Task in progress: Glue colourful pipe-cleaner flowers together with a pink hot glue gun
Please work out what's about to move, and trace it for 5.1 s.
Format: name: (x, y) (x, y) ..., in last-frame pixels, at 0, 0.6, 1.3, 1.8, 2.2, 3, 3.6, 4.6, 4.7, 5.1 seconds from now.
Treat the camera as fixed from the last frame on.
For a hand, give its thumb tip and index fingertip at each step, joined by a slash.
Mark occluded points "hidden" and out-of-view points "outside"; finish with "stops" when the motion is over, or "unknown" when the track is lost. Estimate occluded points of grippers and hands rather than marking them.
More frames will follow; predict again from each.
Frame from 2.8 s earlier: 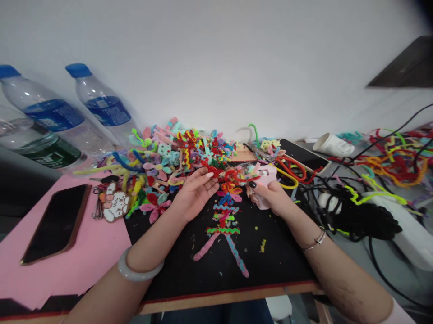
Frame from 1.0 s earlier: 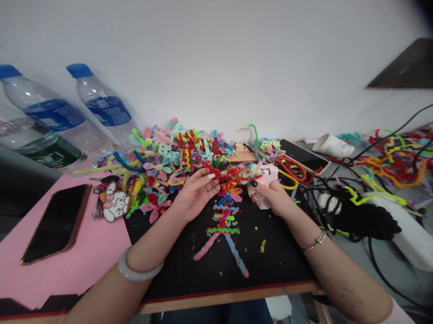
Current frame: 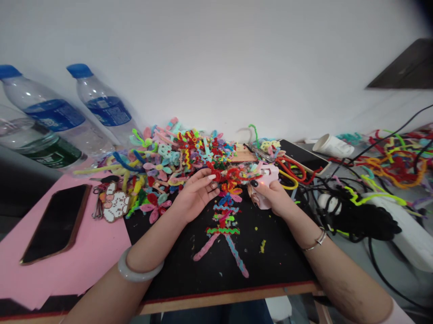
pink hot glue gun: (265, 176) (265, 175) (265, 175) (265, 176) (265, 176) (266, 175) (266, 175) (244, 175) stops
red pipe-cleaner flower: (216, 173) (217, 173) (219, 175) (220, 176) (221, 176) (221, 176) (221, 176) (228, 184) (236, 192) (235, 194)
left hand: (214, 179)/(210, 171) (214, 179)/(211, 172) (216, 181)/(214, 174) (216, 182)/(215, 175) (216, 182)/(215, 176) (216, 183)/(215, 176) (216, 182)/(216, 176) (227, 192)/(225, 184) (234, 202)/(232, 195) (233, 202)/(232, 196)
right hand: (252, 183)/(252, 192) (252, 183)/(252, 193) (252, 183)/(252, 193) (252, 184)/(252, 193) (252, 183)/(253, 192) (252, 183)/(253, 193) (252, 182)/(253, 192) (254, 178)/(253, 162) (253, 183)/(248, 163) (247, 184)/(240, 184)

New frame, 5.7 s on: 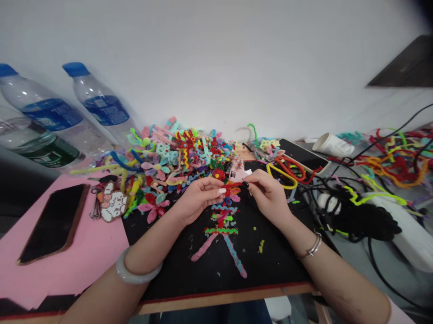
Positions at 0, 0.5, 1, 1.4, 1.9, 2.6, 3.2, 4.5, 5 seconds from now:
left hand: (224, 191)/(222, 186) (222, 188)/(219, 182) (221, 185)/(218, 180) (222, 184)/(217, 180) (223, 183)/(215, 179) (224, 185)/(215, 182) (225, 185)/(219, 180) (227, 186)/(224, 182) (227, 187)/(226, 183)
right hand: (248, 183)/(243, 185) (244, 189)/(237, 190) (239, 193)/(232, 193) (235, 196)/(228, 195) (233, 196)/(228, 198) (233, 196)/(231, 204) (235, 195)/(233, 202) (235, 194)/(233, 199) (236, 194)/(233, 199)

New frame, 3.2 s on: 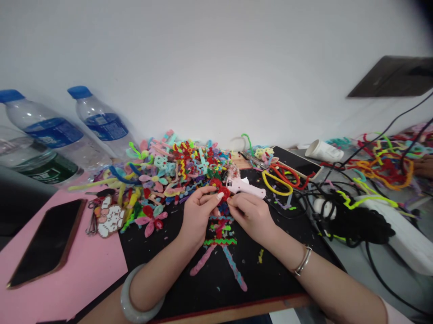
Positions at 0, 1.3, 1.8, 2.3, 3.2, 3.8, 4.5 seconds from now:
left hand: (222, 195)/(216, 190) (223, 196)/(221, 192) (223, 196)/(222, 193) (223, 196)/(222, 195) stops

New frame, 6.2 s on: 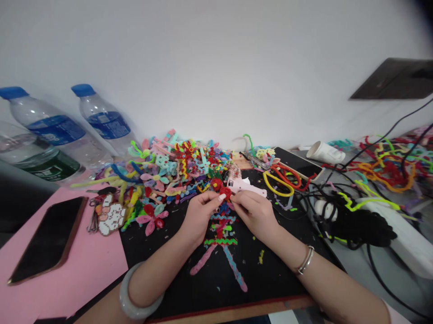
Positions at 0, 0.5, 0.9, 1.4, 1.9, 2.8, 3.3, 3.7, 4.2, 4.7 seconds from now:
red pipe-cleaner flower: (226, 193) (226, 193) (226, 192) (227, 191) (227, 191) (230, 189) (233, 184) stops
left hand: (225, 196)/(224, 201) (225, 197)/(224, 203) (224, 195)/(222, 201) (224, 194)/(223, 193) (225, 195)/(219, 191) (228, 198)/(220, 191) (225, 195)/(222, 191) (220, 194)/(221, 193) (216, 192)/(219, 187) (215, 188)/(214, 183)
right hand: (234, 203)/(230, 206) (233, 203)/(230, 207) (233, 202)/(229, 203) (238, 196)/(233, 191) (239, 194)/(235, 190) (244, 191)/(240, 186) (247, 188)/(242, 183) stops

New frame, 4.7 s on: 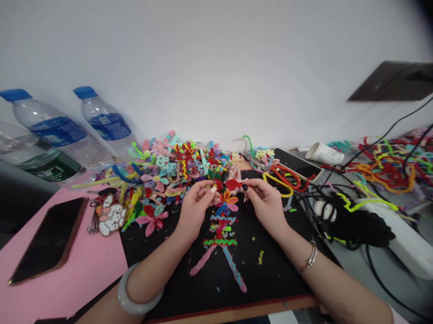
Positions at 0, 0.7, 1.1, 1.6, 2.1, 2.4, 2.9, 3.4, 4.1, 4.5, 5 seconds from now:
pink hot glue gun: (237, 178) (237, 178) (237, 178) (237, 178) (240, 185) (240, 185) (265, 170) (260, 181) (256, 184) stops
red pipe-cleaner flower: (232, 184) (228, 193) (226, 198) (226, 194) (219, 187) (219, 186) (218, 185) stops
left hand: (215, 189)/(214, 183) (222, 196)/(221, 183) (224, 204)/(229, 188) (225, 202)/(225, 191) (218, 192)/(214, 185) (218, 192)/(213, 185) (216, 190)/(212, 184) (210, 187)/(206, 180) (213, 188)/(209, 183) stops
right hand: (246, 188)/(243, 184) (243, 193)/(236, 190) (240, 197)/(231, 195) (245, 191)/(241, 181) (240, 191)/(250, 170) (244, 190)/(245, 177) (252, 180)/(250, 177) (252, 188)/(246, 192) (248, 191)/(245, 200) (247, 190)/(248, 202) (247, 190)/(249, 203)

